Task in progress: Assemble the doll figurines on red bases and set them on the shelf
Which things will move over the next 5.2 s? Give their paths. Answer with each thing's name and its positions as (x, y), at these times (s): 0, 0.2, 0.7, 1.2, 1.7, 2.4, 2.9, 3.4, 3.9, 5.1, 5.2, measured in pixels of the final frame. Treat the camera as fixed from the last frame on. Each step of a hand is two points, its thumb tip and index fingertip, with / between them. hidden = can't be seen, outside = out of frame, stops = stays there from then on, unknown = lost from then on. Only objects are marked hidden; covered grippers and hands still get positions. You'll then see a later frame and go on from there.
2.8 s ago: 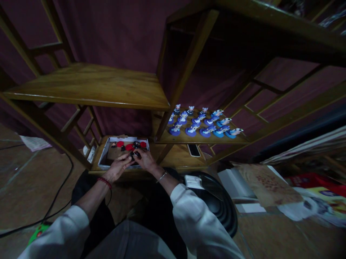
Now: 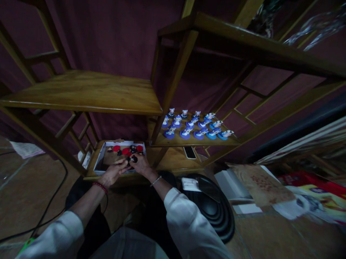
black-haired doll figurine: (134, 159) (134, 159) (133, 159) (134, 154) (134, 153) (135, 154) (135, 154) (135, 153) (133, 153) (126, 154) (126, 154)
right hand: (131, 161)/(129, 159) (131, 161)/(129, 159) (131, 161)/(130, 158) (132, 157)/(132, 150) (133, 159)/(133, 152) (134, 159)/(134, 156) (134, 160)/(134, 158) (134, 159)/(133, 155) (132, 157)/(131, 154) (128, 158)/(128, 146) (127, 159)/(126, 146)

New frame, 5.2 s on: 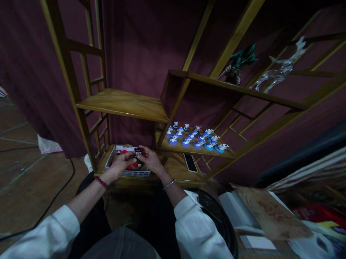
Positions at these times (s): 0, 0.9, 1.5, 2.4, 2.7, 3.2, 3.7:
black-haired doll figurine: (137, 152) (143, 155) (139, 152) (136, 137) (135, 122) (130, 96) (122, 87)
round black figurine base: (136, 158) (141, 161) (139, 159) (136, 144) (134, 131) (130, 106) (122, 96)
left hand: (138, 160)/(138, 153) (145, 166)/(144, 161) (141, 159)/(140, 153) (136, 148)/(138, 139) (137, 137)/(138, 128) (135, 110)/(136, 101) (125, 99)/(124, 95)
right hand: (137, 156)/(138, 146) (142, 161)/(140, 155) (141, 158)/(141, 151) (137, 148)/(137, 140) (135, 136)/(136, 129) (130, 109)/(132, 103) (122, 97)/(125, 94)

